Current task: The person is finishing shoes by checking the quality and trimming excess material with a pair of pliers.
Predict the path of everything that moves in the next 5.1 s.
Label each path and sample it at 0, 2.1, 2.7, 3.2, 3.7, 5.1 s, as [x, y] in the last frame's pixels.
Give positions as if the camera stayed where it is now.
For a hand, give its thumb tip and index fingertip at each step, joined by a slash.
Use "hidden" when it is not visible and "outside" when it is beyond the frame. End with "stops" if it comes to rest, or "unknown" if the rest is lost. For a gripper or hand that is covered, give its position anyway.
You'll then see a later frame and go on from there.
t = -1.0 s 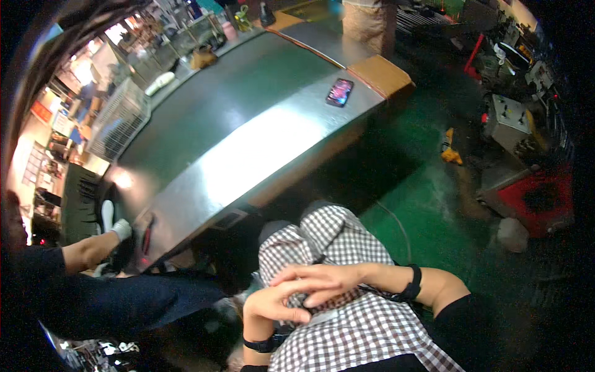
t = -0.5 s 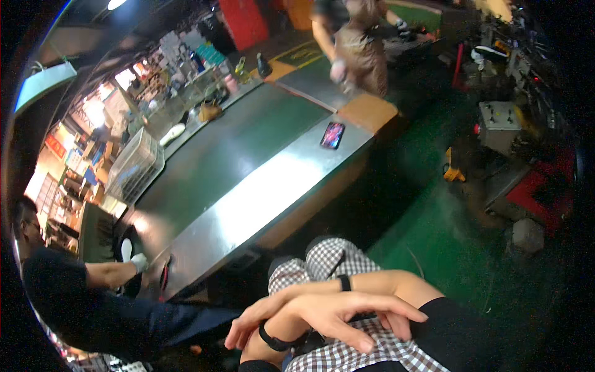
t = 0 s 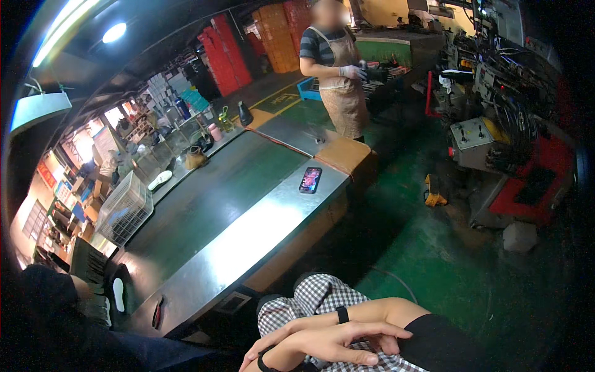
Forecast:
left hand: [375, 362]/[406, 334] [292, 292]/[288, 288] [297, 283]/[295, 282] [271, 288]/[272, 280] [255, 358]/[250, 355] outside
right hand: [244, 337]/[239, 343] [340, 303]/[332, 284] [338, 303]/[332, 283] [335, 309]/[327, 289] [328, 312]/[318, 294] [330, 307]/[323, 288]

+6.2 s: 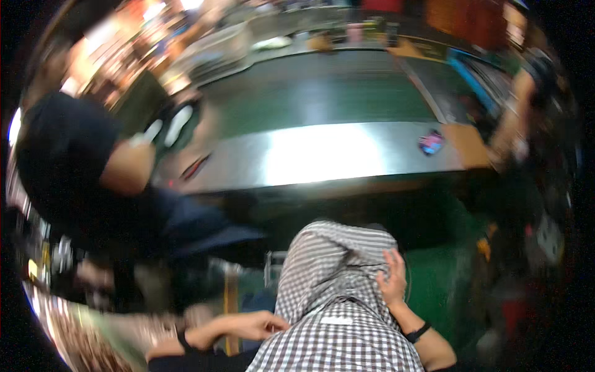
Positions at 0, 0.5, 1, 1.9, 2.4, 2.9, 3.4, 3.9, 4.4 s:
left hand: [277, 340]/[293, 333] [298, 345]/[294, 334] [267, 345]/[290, 332] [276, 289]/[287, 281] [315, 253]/[306, 226] [333, 227]/[329, 219] [314, 227]/[313, 214] [351, 235]/[349, 229] [333, 235]/[333, 231]
right hand: [378, 273]/[386, 252] [378, 269]/[385, 250] [379, 270]/[388, 250] [365, 267]/[374, 247] [363, 268]/[373, 247] [368, 273]/[376, 253] [366, 274]/[372, 254] [379, 275]/[387, 256] [365, 278]/[372, 257]

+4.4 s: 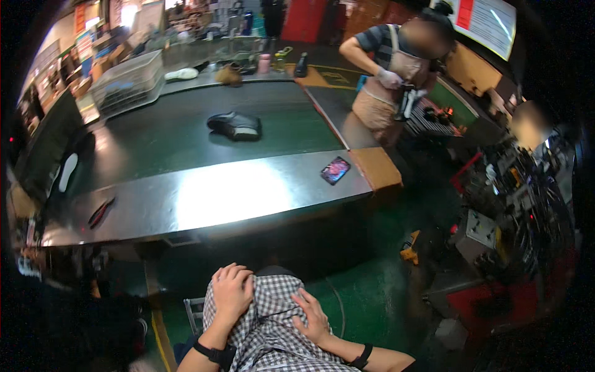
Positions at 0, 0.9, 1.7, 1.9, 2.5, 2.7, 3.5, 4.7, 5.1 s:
left hand: [250, 278]/[250, 274] [272, 275]/[269, 270] unknown
right hand: [293, 316]/[296, 295] [309, 313]/[315, 294] [295, 317]/[299, 296] [295, 316]/[299, 296] [297, 316]/[299, 295] [304, 314]/[306, 293] [303, 314]/[306, 294] [306, 312]/[310, 292] [308, 312]/[311, 292]

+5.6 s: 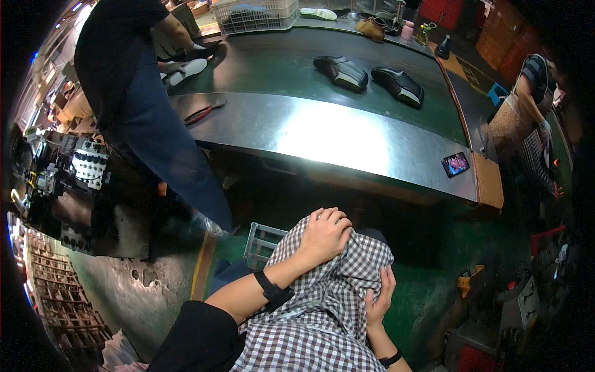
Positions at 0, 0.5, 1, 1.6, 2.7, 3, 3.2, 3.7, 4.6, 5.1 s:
black leather shoe on a last: [342, 73] [342, 73] [352, 73] [369, 105] [367, 277] [363, 288] [355, 302] [347, 285] [349, 281] [353, 274]
left hand: [349, 230]/[348, 224] [338, 226]/[339, 216] [336, 238]/[338, 229] [307, 182]/[324, 189] [352, 283]/[349, 233] [350, 311]/[358, 250] [346, 324]/[349, 273] [349, 306]/[352, 272] [348, 250]/[355, 239] [352, 291]/[340, 228]
right hand: [370, 287]/[382, 269] [392, 168]/[398, 156] [363, 96]/[378, 69] [391, 170]/[401, 132] [373, 256]/[380, 240] [353, 302]/[371, 284] [351, 319]/[359, 305] [354, 297]/[355, 292] [352, 252]/[357, 242] [361, 275]/[369, 266]

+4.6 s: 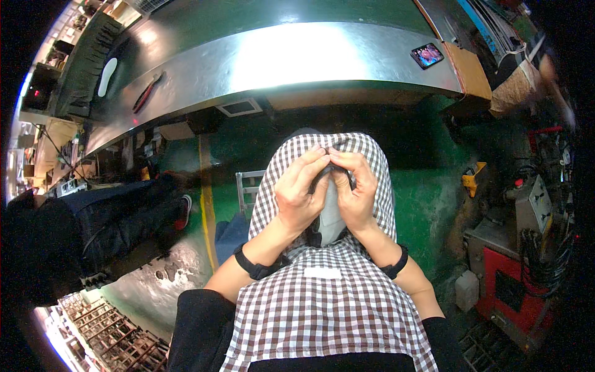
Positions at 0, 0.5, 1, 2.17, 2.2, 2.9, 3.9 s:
black leather shoe on a last: [330, 206] [333, 197] [344, 263] [334, 201] [334, 201] [362, 162] [475, 73]
left hand: [325, 170]/[327, 156] [343, 215]/[307, 148] [345, 276]/[343, 225] [331, 199]/[335, 163] [329, 199]/[334, 164] [315, 170]/[298, 126] [309, 169]/[307, 149]
right hand: [329, 171]/[331, 159] [347, 194]/[350, 182] [340, 271]/[352, 238] [331, 194]/[337, 161] [329, 194]/[335, 161] [354, 185]/[374, 138] [464, 97]/[469, 95]

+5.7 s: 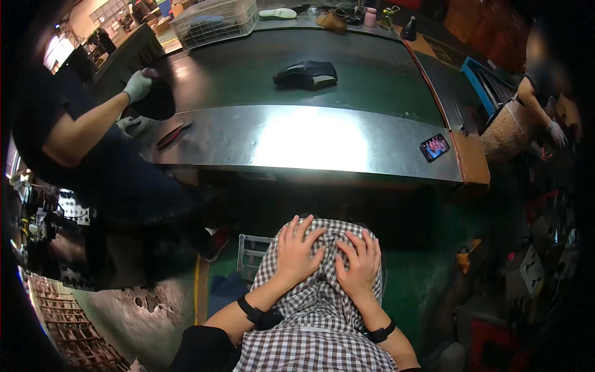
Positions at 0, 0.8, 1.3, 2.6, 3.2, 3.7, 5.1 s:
black leather shoe on a last: [306, 75] [308, 72] [317, 87] [338, 276] [339, 273] [330, 268] [321, 316]
left hand: [323, 248]/[323, 229] [284, 90]/[275, 70] [293, 113]/[281, 110] [331, 288]/[337, 253] [333, 270]/[340, 250] [332, 258]/[333, 243] [323, 337]/[333, 293]
right hand: [339, 257]/[341, 245] [337, 258]/[337, 248] [356, 244]/[360, 229] [323, 294]/[341, 260] [330, 277]/[340, 250] [334, 259]/[340, 241] [314, 330]/[350, 292]

